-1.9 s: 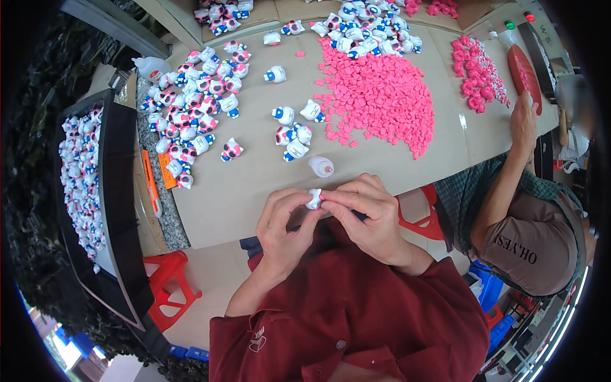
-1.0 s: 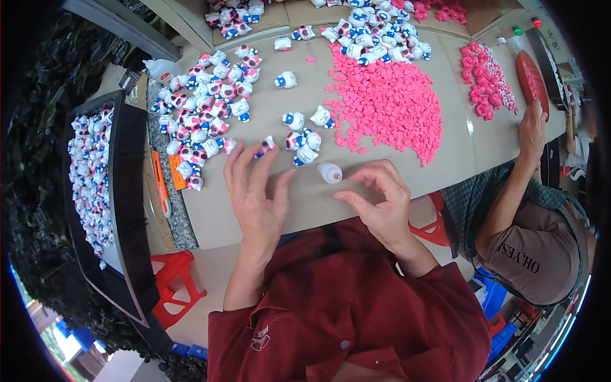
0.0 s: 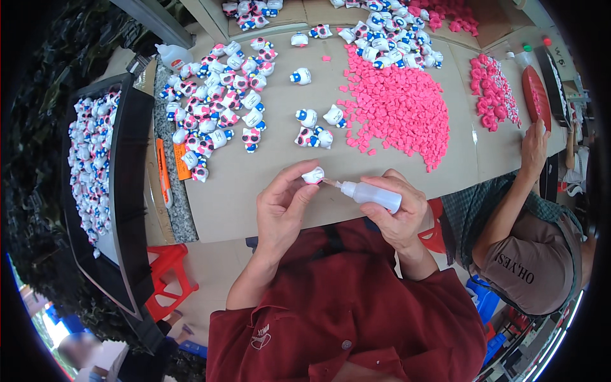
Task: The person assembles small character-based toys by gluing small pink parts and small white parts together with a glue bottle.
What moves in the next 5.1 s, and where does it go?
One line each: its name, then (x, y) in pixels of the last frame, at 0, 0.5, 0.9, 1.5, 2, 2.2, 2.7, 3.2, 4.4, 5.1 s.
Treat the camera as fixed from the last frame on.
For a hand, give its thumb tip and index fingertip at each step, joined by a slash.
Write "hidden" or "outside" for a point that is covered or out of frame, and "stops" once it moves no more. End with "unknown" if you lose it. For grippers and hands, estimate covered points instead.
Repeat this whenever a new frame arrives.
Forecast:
translucent glue bottle: (372, 196) (374, 194) (376, 192) (344, 165) (344, 165) (344, 165) (344, 165) (344, 165) (342, 168) (372, 186)
white and blue cat toy: (313, 176) (313, 176) (311, 176) (301, 194) (324, 196) (331, 198) (338, 203) (340, 202) (240, 175) (216, 184)
white and blue cat toy: (306, 138) (306, 138) (306, 138) (306, 138) (306, 138) (306, 138) (306, 138) (306, 138) (306, 138) (316, 180)
small pink bow piece: hidden hidden hidden hidden (356, 182) (343, 191) (344, 206) (345, 204) hidden hidden
left hand: (315, 186)/(313, 162) (314, 186)/(312, 164) (312, 186)/(311, 165) (304, 204)/(301, 184) (326, 207)/(319, 185) (334, 208)/(325, 191) (335, 213)/(336, 194) (335, 209)/(338, 191) (302, 151)/(296, 128) (316, 190)/(314, 170)
right hand: (355, 206)/(365, 179) (357, 204)/(366, 177) (358, 206)/(366, 176) (363, 178)/(372, 154) (364, 187)/(365, 180) (353, 197)/(353, 189) (351, 204)/(351, 195) (348, 204)/(350, 195) (341, 183)/(354, 158) (360, 196)/(365, 171)

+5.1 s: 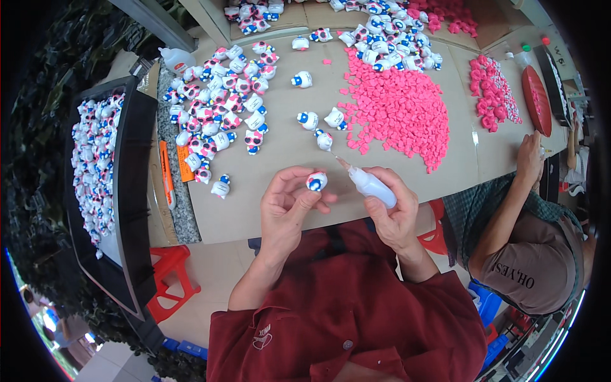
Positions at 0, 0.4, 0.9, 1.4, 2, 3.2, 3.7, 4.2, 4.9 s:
translucent glue bottle: (372, 187) (377, 200) (371, 204) (373, 201) (339, 170) (339, 166) (339, 166) (339, 166) (380, 190)
white and blue cat toy: (317, 181) (316, 182) (317, 182) (315, 180) (302, 196) (341, 202) (338, 204) (262, 165) (258, 155)
white and blue cat toy: (324, 140) (324, 140) (324, 140) (324, 140) (324, 140) (324, 140) (324, 140) (324, 140) (310, 176)
left hand: (318, 192)/(316, 172) (317, 192)/(305, 160) (319, 192)/(303, 155) (317, 190)/(302, 156) (300, 204)/(296, 184) (338, 211)/(333, 196) (333, 212)/(336, 197) (286, 173)/(280, 157) (317, 184)/(312, 153)
right hand: (361, 197)/(366, 173) (364, 214)/(373, 181) (359, 214)/(366, 188) (362, 211)/(370, 186) (336, 182)/(340, 158) (356, 202)/(354, 194) (347, 203)/(348, 198) (353, 191)/(359, 174) (365, 202)/(376, 174)

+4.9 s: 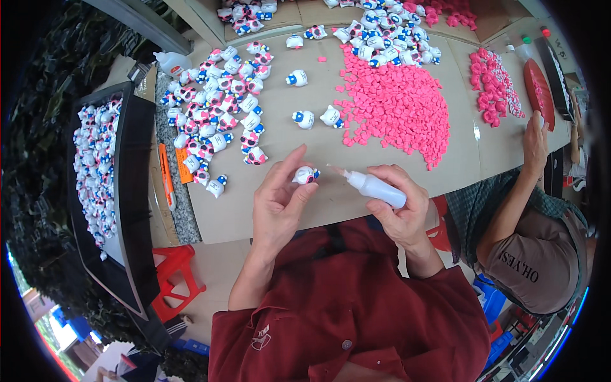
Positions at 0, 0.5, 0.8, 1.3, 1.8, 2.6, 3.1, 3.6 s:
translucent glue bottle: (376, 188) (364, 199) (363, 198) (368, 196) (361, 174) (322, 170) stops
white and blue cat toy: (305, 176) (310, 179) (312, 180) (310, 178) (307, 186) (301, 200) (318, 201) (323, 198)
left hand: (314, 183)/(308, 153) (317, 189)/(312, 167) (317, 189)/(312, 167) (317, 188)/(312, 166) (315, 197)/(307, 172) (306, 207)/(296, 189) (322, 211)/(315, 191) (327, 208)/(319, 187)
right hand: (362, 201)/(373, 172) (353, 209)/(360, 182) (353, 208)/(360, 182) (358, 205)/(365, 181) (353, 185)/(359, 159) (358, 166)/(355, 146) (370, 164)/(368, 153) (359, 173)/(356, 167)

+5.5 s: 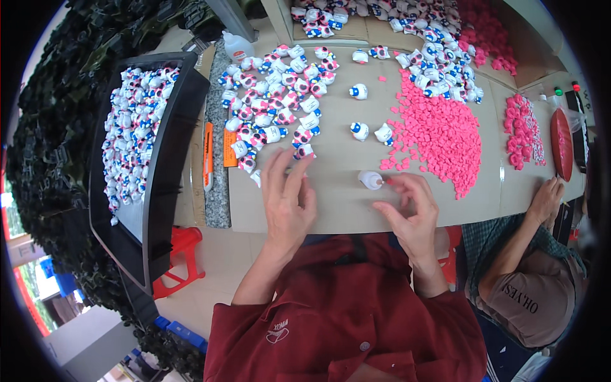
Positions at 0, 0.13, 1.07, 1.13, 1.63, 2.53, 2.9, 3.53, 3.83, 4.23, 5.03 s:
translucent glue bottle: (370, 180) (370, 180) (410, 217) (408, 216) (398, 212) (389, 190) (362, 176) (362, 176) (362, 176) (362, 176) (423, 197)
white and blue cat toy: (359, 131) (359, 131) (351, 181) (351, 181) (352, 181) (340, 191) (334, 203) (361, 209) (366, 212) (345, 187) (299, 159)
white and blue cat toy: (384, 134) (384, 134) (384, 134) (384, 134) (384, 134) (384, 134) (384, 134) (384, 134) (384, 134) (384, 134) (369, 165)
small pink bow piece: hidden hidden (388, 179) (388, 179) (388, 179) (389, 180) (389, 180) (367, 212) (371, 214) hidden hidden
left hand: (300, 180)/(307, 157) (302, 176)/(307, 156) (351, 190)/(350, 166) (350, 191)/(350, 168) (351, 191)/(352, 170) (340, 201)/(338, 179) (333, 211)/(330, 190) (356, 218)/(356, 197) (360, 219)/(363, 202) (341, 196)/(340, 179) (369, 175)/(368, 154)
right hand: (381, 198)/(393, 181) (368, 193)/(381, 171) (393, 224)/(406, 198) (392, 224)/(404, 199) (387, 220)/(397, 199) (382, 195)/(389, 175) (385, 188)/(390, 171) (374, 212)/(378, 203) (376, 212)/(377, 206) (373, 202)/(376, 194) (411, 205)/(423, 180)

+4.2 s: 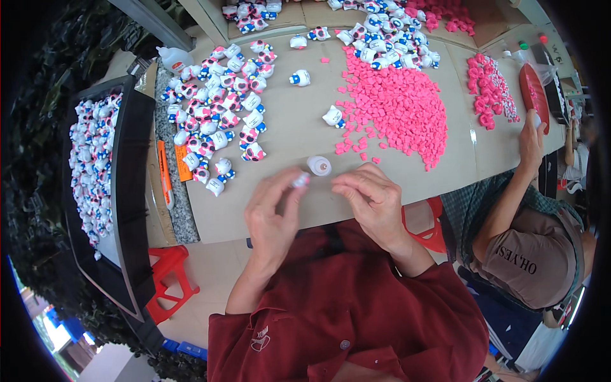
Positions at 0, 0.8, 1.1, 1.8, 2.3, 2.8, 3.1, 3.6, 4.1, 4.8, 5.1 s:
translucent glue bottle: (319, 165) (388, 176) (369, 199) (358, 200) (360, 197) (333, 168) (325, 166) stops
white and blue cat toy: (302, 180) (247, 156) stops
white and blue cat toy: (334, 117) (321, 153) (300, 176) (303, 184) (302, 181) (291, 184) (288, 197) (323, 202) (325, 200) (327, 202) (289, 161)
small pink bow piece: (376, 159) (376, 159) (376, 159) (376, 159) (376, 159) (376, 159) (376, 159) (345, 193) (334, 196) (333, 203) hidden
left hand: (301, 190)/(297, 173) (324, 164)/(320, 142) (300, 187)/(291, 161) (302, 190)/(283, 150) (303, 189)/(283, 150) (294, 196)/(287, 167) (294, 209)/(286, 180) (324, 215)/(318, 191) (325, 211)/(320, 194) (325, 213)/(327, 193) (286, 175)/(284, 159)
right hand: (336, 190)/(337, 181) (375, 187)/(385, 158) (349, 211)/(360, 183) (344, 212)/(352, 186) (348, 207)/(355, 182) (330, 181)/(337, 159) (363, 171)/(370, 155) (355, 196)/(352, 187) (341, 201)/(341, 191) (336, 203)/(338, 197) (343, 186)/(342, 181)

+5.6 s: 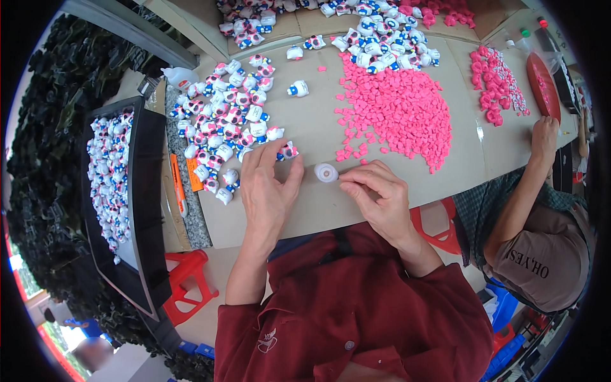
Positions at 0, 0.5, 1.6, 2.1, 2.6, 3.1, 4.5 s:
translucent glue bottle: (327, 173) (327, 173) (378, 182) (377, 213) (380, 201) (392, 196) (376, 201)
white and blue cat toy: (287, 151) (280, 153) (267, 157) stops
white and blue cat toy: (298, 89) (298, 89) (321, 206) (312, 193) (216, 143) hidden hidden
white and blue cat toy: (295, 53) (295, 53) (295, 53) (295, 53) (295, 53) (294, 52) (315, 186)
left hand: (294, 160)/(281, 141) (280, 161)/(276, 147) (321, 213)/(321, 189) (313, 203)/(309, 181) (224, 152)/(212, 139) (296, 58)/(297, 43) (321, 197)/(310, 163)
right hand: (346, 186)/(347, 179) (338, 189)/(344, 165) (368, 192)/(377, 158) (363, 223)/(369, 193) (368, 211)/(373, 183) (377, 203)/(385, 176) (365, 208)/(370, 181)

